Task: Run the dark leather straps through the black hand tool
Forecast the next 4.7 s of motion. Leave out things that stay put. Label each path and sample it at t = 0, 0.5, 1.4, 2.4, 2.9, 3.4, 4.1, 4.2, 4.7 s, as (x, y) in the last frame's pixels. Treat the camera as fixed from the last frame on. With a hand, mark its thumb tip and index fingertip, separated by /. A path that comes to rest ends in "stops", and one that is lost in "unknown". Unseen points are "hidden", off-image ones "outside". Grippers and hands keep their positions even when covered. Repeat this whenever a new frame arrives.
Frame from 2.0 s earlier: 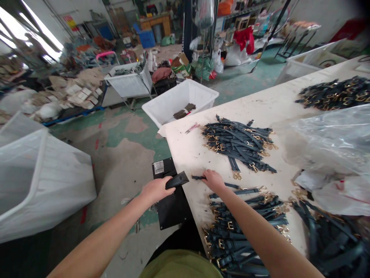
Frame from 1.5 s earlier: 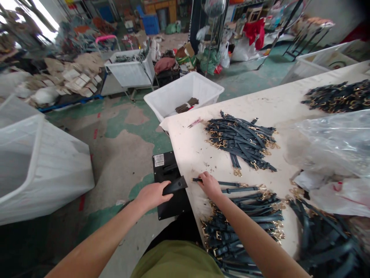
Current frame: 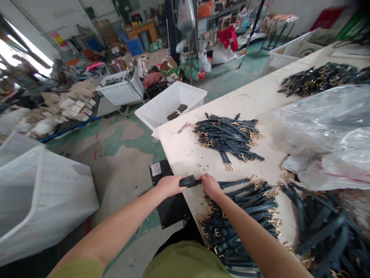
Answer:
black hand tool: (187, 181) (176, 179) (172, 184) (178, 185) (187, 180) (189, 178) (177, 182) (178, 183) (168, 184)
dark leather strap with gold clasp: (224, 184) (223, 193) hidden hidden hidden hidden hidden hidden hidden
dark leather strap with gold clasp: hidden hidden (204, 173) (208, 175) (211, 176) (212, 175) (211, 176) stops
left hand: (184, 189)/(182, 182) (173, 187)/(172, 178) (170, 194)/(169, 185) (176, 192)/(173, 188) (184, 189)/(182, 183) (191, 183)/(187, 179) (176, 188)/(174, 182) (176, 190)/(174, 184) (165, 192)/(164, 186)
right hand: (203, 180)/(201, 180) (217, 171)/(215, 171) (208, 173)/(205, 173) (204, 178)/(204, 176) (204, 178)/(204, 177) (204, 178)/(204, 176) (204, 179)/(204, 177) (204, 179)/(204, 177) (199, 178)/(199, 174)

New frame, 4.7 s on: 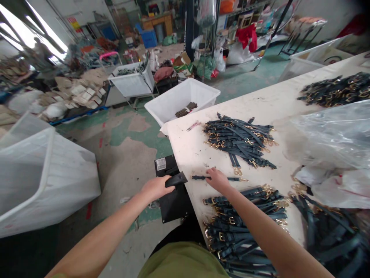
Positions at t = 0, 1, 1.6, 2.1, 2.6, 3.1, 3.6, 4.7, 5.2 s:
black hand tool: (176, 180) (182, 190) (186, 186) (188, 186) (190, 185) (191, 185) (183, 180) hidden (199, 175)
dark leather strap with gold clasp: (217, 178) (222, 188) (224, 187) (227, 186) (229, 187) (229, 187) (227, 197) hidden hidden
dark leather strap with gold clasp: hidden hidden hidden hidden hidden hidden hidden (214, 176) (229, 175)
left hand: (173, 188)/(171, 181) (180, 199)/(178, 190) (186, 193)/(185, 185) (188, 194)/(185, 187) unknown
right hand: (206, 178)/(206, 174) (202, 186)/(200, 182) (205, 182)/(201, 179) (209, 184)/(207, 183) (210, 185)/(207, 183) (209, 184)/(207, 183) (232, 197)/(229, 196) (202, 180)/(204, 174) (210, 176)/(208, 174)

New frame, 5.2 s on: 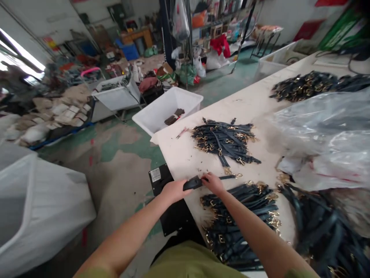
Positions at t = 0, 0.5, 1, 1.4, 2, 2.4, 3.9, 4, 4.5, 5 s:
black hand tool: (192, 184) (195, 183) (195, 183) (203, 181) (197, 181) (196, 181) (174, 200) (176, 201) (183, 201) (193, 191)
dark leather strap with gold clasp: (221, 178) (222, 178) (222, 178) (224, 178) (223, 178) (222, 178) (220, 189) (220, 188) (221, 188) (223, 187)
left hand: (189, 193)/(185, 186) (196, 189)/(190, 183) (195, 191)/(190, 184) (201, 188)/(194, 181) (195, 187)/(190, 181) (199, 188)/(192, 183) (173, 210)/(169, 199) (174, 211)/(170, 200) (183, 209)/(179, 200) (192, 199)/(188, 191)
right hand: (204, 181)/(202, 180) (207, 181)/(203, 177) (207, 183)/(205, 179) (208, 181)/(205, 179) (208, 180)/(205, 179) (206, 181)/(204, 179) (201, 190)/(200, 187) (202, 190)/(200, 187) (204, 190)/(200, 187) (207, 188)/(201, 183)

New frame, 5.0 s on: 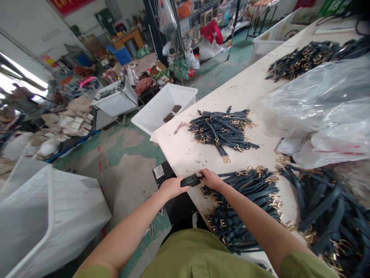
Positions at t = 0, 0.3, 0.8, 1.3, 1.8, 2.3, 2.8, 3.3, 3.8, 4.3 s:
black hand tool: (190, 181) (195, 178) (193, 179) (183, 182) (183, 180) (176, 174) (176, 175) (175, 184) (175, 187) (187, 179)
dark leather strap with gold clasp: hidden hidden hidden hidden hidden hidden hidden (211, 133) (208, 165) (214, 169)
left hand: (188, 188)/(185, 182) (197, 184)/(191, 179) (191, 186)/(187, 181) (184, 188)/(182, 182) (181, 186)/(180, 180) (175, 181)/(174, 173) (175, 182)/(174, 174) (173, 193)/(171, 184) (175, 196)/(172, 187) (186, 187)/(181, 183)
right hand: (205, 178)/(199, 173) (206, 177)/(200, 171) (205, 177)/(200, 173) (203, 177)/(200, 177) (203, 176)/(200, 176) (214, 164)/(215, 163) (214, 143)/(212, 143) (214, 143)/(213, 143) (204, 167)/(201, 166) (202, 171)/(200, 172)

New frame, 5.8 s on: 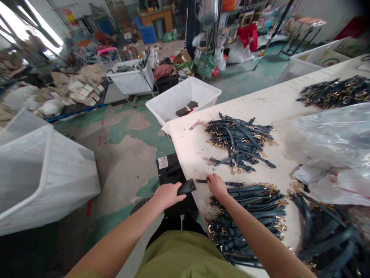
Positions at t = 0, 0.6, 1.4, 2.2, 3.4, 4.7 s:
black hand tool: (186, 188) (198, 181) (188, 178) (208, 172) (203, 184) (204, 184)
dark leather strap with gold clasp: hidden hidden (228, 162) (223, 171) (227, 183) hidden
dark leather strap with gold clasp: (223, 161) (223, 161) (223, 161) (223, 161) (223, 161) (238, 182)
left hand: (187, 196)/(182, 188) (201, 188)/(195, 181) (186, 185)/(183, 178) (207, 179)/(200, 175) (208, 191)/(200, 184) (205, 189)/(198, 182)
right hand: (209, 179)/(207, 178) (211, 179)/(209, 179) (217, 164)/(217, 162) (214, 169)/(212, 168) (218, 185)/(218, 184) (223, 183)/(221, 182)

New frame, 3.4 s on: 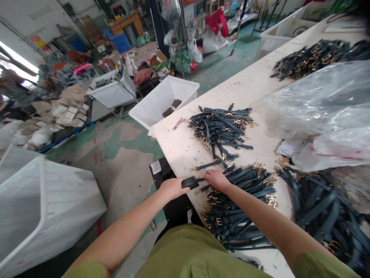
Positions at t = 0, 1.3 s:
dark leather strap with gold clasp: (208, 165) (216, 175)

